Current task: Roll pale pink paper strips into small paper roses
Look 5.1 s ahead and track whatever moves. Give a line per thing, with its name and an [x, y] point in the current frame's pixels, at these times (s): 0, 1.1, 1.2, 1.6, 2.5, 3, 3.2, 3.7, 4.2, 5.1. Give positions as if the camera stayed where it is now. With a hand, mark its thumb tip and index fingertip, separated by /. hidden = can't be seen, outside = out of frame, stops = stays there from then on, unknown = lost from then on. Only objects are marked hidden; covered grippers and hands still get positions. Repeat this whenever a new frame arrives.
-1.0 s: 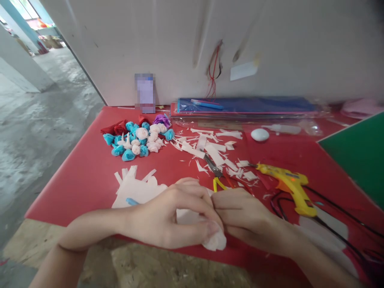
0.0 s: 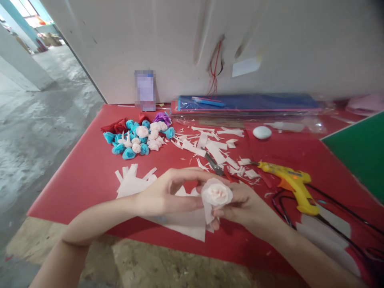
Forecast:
pale pink paper rose: [217, 194] [190, 219] [190, 219] [191, 216] [197, 194] [195, 197] [195, 202] [204, 205] [217, 240] [218, 255]
left hand: [206, 205]/[235, 193] [201, 230]/[236, 239] [200, 228]/[237, 243] [200, 228]/[240, 240] [206, 205]/[225, 186] [207, 211]/[222, 188] [204, 215]/[226, 192] [204, 218]/[231, 187] [215, 226]/[222, 232] [201, 218]/[204, 245]
right hand: [209, 212]/[211, 225] [206, 228]/[212, 243] [204, 225]/[214, 245] [205, 228]/[216, 246] [217, 204]/[210, 223] [206, 204]/[219, 229] [205, 212]/[211, 229] [211, 212]/[210, 222] [239, 220]/[220, 226] [239, 225]/[226, 228]

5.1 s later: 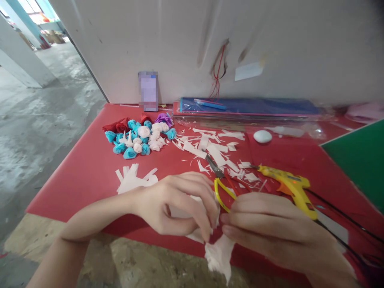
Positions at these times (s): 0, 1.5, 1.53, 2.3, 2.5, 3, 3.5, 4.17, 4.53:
pale pink paper rose: [219, 256] [231, 217] [229, 217] [208, 220] [207, 221] [207, 225] [217, 233] [224, 214] [221, 189]
left hand: [203, 220]/[205, 246] [211, 202]/[221, 204] [212, 203]/[222, 203] [212, 207]/[219, 211] [211, 209]/[215, 214] [212, 211]/[218, 216] [214, 222]/[219, 219] [208, 204]/[225, 208] [212, 194]/[217, 197]
right hand: [240, 227]/[227, 230] [225, 205]/[217, 209] [224, 205]/[216, 209] [214, 210]/[208, 219] [212, 212]/[207, 221] [214, 216]/[206, 224] [216, 217]/[204, 222] [215, 209]/[215, 215] [210, 194]/[209, 194]

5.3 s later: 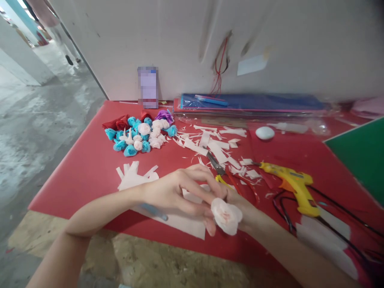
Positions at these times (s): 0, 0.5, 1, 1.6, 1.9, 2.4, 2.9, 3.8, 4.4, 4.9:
pale pink paper rose: [226, 216] [225, 246] [218, 248] [210, 171] [210, 169] [210, 169] [225, 178] [248, 213] [235, 198] [224, 186]
pale pink paper petal: hidden hidden hidden hidden hidden [176, 187] [189, 174] [244, 190] [234, 180] [224, 172]
left hand: [211, 211]/[218, 219] [214, 231]/[210, 246] [206, 222]/[211, 228] [179, 184]/[180, 187] [180, 184]/[180, 187] [176, 180]/[177, 183] [178, 167]/[178, 165] [224, 194]/[240, 194] [214, 188]/[237, 194] [220, 188]/[223, 190]
right hand: [206, 213]/[211, 221] [203, 239]/[187, 207] unknown

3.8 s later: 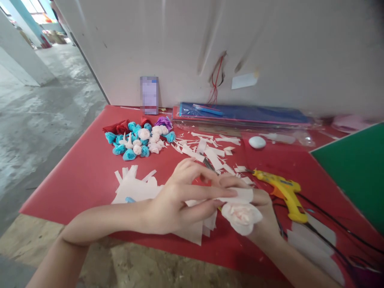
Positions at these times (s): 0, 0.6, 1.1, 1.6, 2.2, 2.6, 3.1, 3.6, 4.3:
pale pink paper rose: [241, 217] [230, 202] [220, 191] [214, 183] [212, 180] [213, 181] [213, 180] [208, 173] [214, 176]
pale pink paper petal: [238, 194] [229, 186] [220, 178] hidden hidden hidden hidden hidden hidden
left hand: [220, 198]/[234, 198] [211, 192]/[232, 198] [216, 193]/[219, 194] [213, 191]/[211, 194] [210, 188]/[204, 195] [210, 189]/[205, 198] [212, 188]/[208, 195] [209, 181]/[210, 185] [212, 187]/[218, 185]
right hand: [218, 200]/[218, 203] [216, 191]/[213, 193] [215, 190]/[214, 179] [210, 190]/[209, 181] [209, 188]/[206, 186] [209, 189]/[206, 188] [210, 190]/[209, 191] [210, 186]/[208, 183] [217, 189]/[216, 188]

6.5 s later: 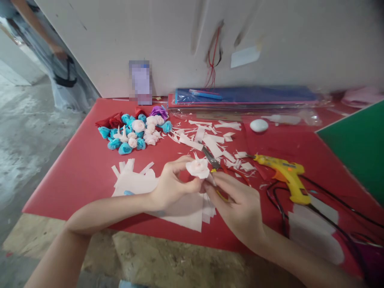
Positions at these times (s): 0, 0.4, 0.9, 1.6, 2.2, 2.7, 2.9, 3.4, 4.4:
pale pink paper rose: [198, 168] [199, 171] [200, 179] [200, 179] [203, 179] [203, 180] [207, 178] [209, 184] [205, 196]
left hand: [201, 177]/[206, 179] [203, 180]/[207, 181] [209, 189]/[210, 191] [210, 190]/[209, 189] [214, 194]/[210, 188] [216, 192]/[198, 188] [214, 192]/[199, 183] [213, 192]/[202, 188] [221, 209]/[211, 194]
right hand: [209, 181]/[202, 188] [209, 184]/[200, 187] [210, 190]/[210, 205] [214, 193]/[211, 205] [213, 192]/[211, 208] [216, 190]/[206, 201] [216, 189]/[207, 199] [219, 191]/[205, 196] [235, 203]/[211, 191]

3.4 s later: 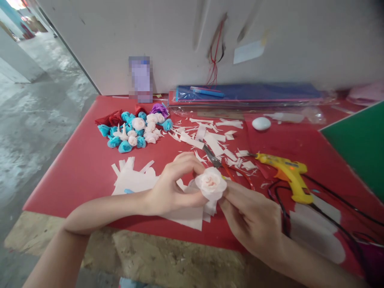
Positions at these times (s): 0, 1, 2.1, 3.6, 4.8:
pale pink paper rose: [211, 183] [206, 196] [205, 197] [207, 203] [209, 196]
left hand: [215, 191]/[203, 187] [223, 209]/[212, 194] [202, 198]/[201, 200] [215, 206]/[213, 198] [205, 200]/[203, 200]
right hand: [220, 190]/[206, 195] [237, 203]/[212, 191] [246, 204]/[218, 189] [241, 203]/[222, 188] [238, 210]/[214, 193]

